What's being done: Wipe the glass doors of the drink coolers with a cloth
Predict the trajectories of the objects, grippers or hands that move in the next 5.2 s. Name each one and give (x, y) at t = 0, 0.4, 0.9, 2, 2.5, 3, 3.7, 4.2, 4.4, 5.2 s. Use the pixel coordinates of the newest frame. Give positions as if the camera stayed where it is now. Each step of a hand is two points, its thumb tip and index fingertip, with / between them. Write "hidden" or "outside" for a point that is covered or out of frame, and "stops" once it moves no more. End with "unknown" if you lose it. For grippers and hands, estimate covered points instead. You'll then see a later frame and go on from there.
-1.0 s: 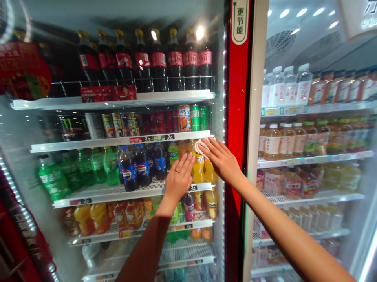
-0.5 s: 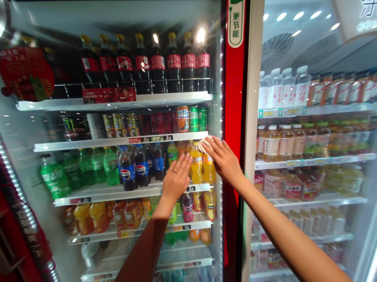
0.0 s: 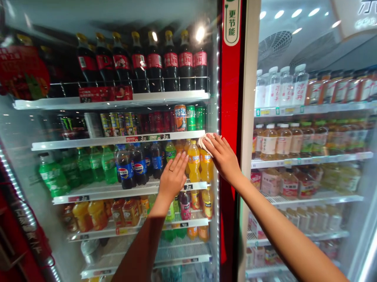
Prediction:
white cloth: (206, 142) (212, 145) (215, 149) (232, 137) (230, 140) (227, 148) (228, 156) (220, 160) (212, 152) (203, 165)
left hand: (181, 171)/(188, 157) (207, 162)/(220, 150) (214, 159)/(223, 144) (227, 144)/(239, 126) (226, 149)/(235, 133) (221, 157)/(233, 139) (224, 163)/(234, 150) (215, 167)/(230, 154) (208, 164)/(222, 149) (200, 171)/(212, 157)
right hand: (211, 152)/(203, 139) (217, 150)/(211, 143) (231, 163)/(231, 147) (230, 164)/(240, 150) (231, 166)/(235, 151) (232, 169)/(235, 156) (222, 184)/(220, 172) (224, 185)/(222, 171) (222, 181)/(222, 166) (217, 175)/(222, 163)

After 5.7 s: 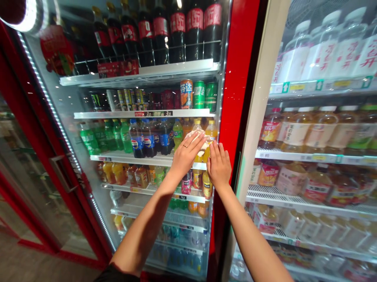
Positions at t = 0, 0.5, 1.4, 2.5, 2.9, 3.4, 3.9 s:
white cloth: (200, 142) (197, 145) (184, 133) (173, 138) (163, 136) (153, 134) (147, 136)
left hand: (195, 149)/(209, 136) (191, 151)/(205, 139) (180, 141)/(190, 132) (170, 146)/(179, 137) (161, 143)/(168, 130) (152, 141)/(158, 127) (144, 142)/(152, 133)
right hand: (210, 159)/(211, 145) (210, 159)/(211, 145) (191, 159)/(194, 145) (181, 158)/(180, 144) (180, 159)/(179, 145) (177, 159)/(179, 143) (162, 156)/(165, 143)

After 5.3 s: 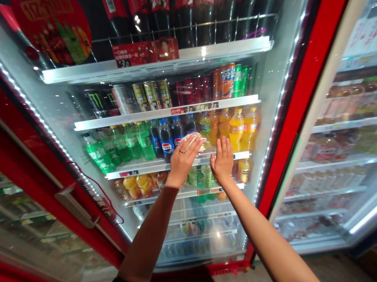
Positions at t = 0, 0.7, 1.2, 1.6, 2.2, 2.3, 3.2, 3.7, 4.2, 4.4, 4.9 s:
white cloth: (195, 143) (175, 141) (180, 140) (174, 146) (162, 139) (164, 144) (141, 152) (137, 155) (136, 153) (140, 143) (112, 147)
left hand: (192, 150)/(203, 139) (174, 148)/(182, 133) (177, 148)/(185, 134) (173, 154)/(180, 141) (160, 148)/(166, 133) (162, 151)/(170, 138) (141, 159)/(146, 148) (137, 161)/(141, 150) (136, 159)/(140, 146) (138, 152)/(143, 136) (114, 154)/(108, 140)
right hand: (213, 154)/(219, 140) (200, 156)/(203, 142) (191, 156)/(191, 141) (192, 156)/(192, 141) (179, 159)/(178, 145) (178, 159)/(177, 146) (161, 168)/(155, 156) (161, 167)/(156, 155) (166, 171)/(158, 159) (164, 171)/(156, 158) (145, 166)/(132, 153)

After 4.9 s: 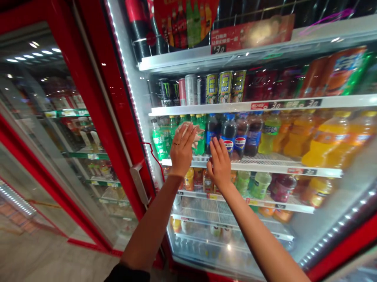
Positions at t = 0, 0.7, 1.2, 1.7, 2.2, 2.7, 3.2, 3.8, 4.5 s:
white cloth: (191, 135) (170, 140) (167, 133) (164, 130) (165, 136) (163, 143) (154, 142) (143, 140) (144, 150)
left hand: (186, 142)/(195, 127) (166, 146)/(172, 134) (167, 139)/(170, 124) (164, 136)/(166, 120) (163, 142)/(170, 129) (159, 151)/(165, 137) (151, 150)/(153, 133) (141, 150)/(146, 134) (141, 159)/(145, 144)
right hand: (212, 159)/(212, 144) (206, 159)/(205, 145) (185, 160)/(180, 147) (190, 162)/(182, 149) (187, 163)/(182, 151) (186, 164)/(181, 151) (186, 162)/(180, 150) (163, 162)/(152, 149) (158, 164)/(146, 150)

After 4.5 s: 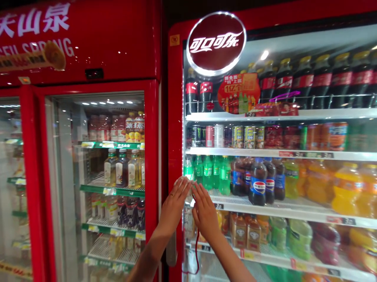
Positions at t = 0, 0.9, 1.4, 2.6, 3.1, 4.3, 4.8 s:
white cloth: (185, 186) (184, 188) (181, 197) (198, 193) (195, 194) (200, 193) (204, 193)
left hand: (178, 197)/(191, 180) (180, 198)/(187, 181) (180, 206)/(175, 188) (177, 207)/(178, 194) (177, 208)/(179, 194) (180, 208)/(184, 192) (187, 211)/(193, 196)
right hand: (198, 204)/(192, 187) (194, 206)/(191, 190) (187, 201)/(183, 193) (196, 202)/(196, 190) (193, 204)/(191, 194) (199, 202)/(194, 192) (205, 202)/(200, 192)

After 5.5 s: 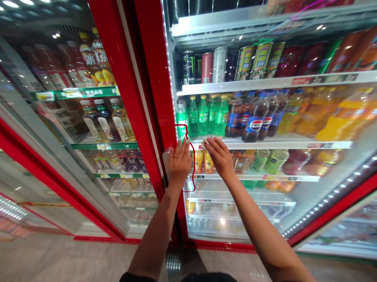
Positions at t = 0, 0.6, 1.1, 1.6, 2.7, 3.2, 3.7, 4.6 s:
white cloth: (209, 143) (222, 139) (224, 133) (231, 130) (239, 136) (239, 138) (232, 138) (237, 131)
left hand: (187, 153)/(189, 140) (207, 151)/(200, 135) (204, 151)/(200, 134) (205, 150)/(201, 134) (217, 148)/(214, 129) (219, 149)/(214, 131) stops
right hand: (210, 151)/(204, 142) (222, 147)/(218, 138) (223, 140)/(220, 130) (229, 140)/(227, 129) (240, 143)/(236, 135) (239, 144)/(237, 136) (234, 142)/(230, 134) (239, 136)/(235, 128)

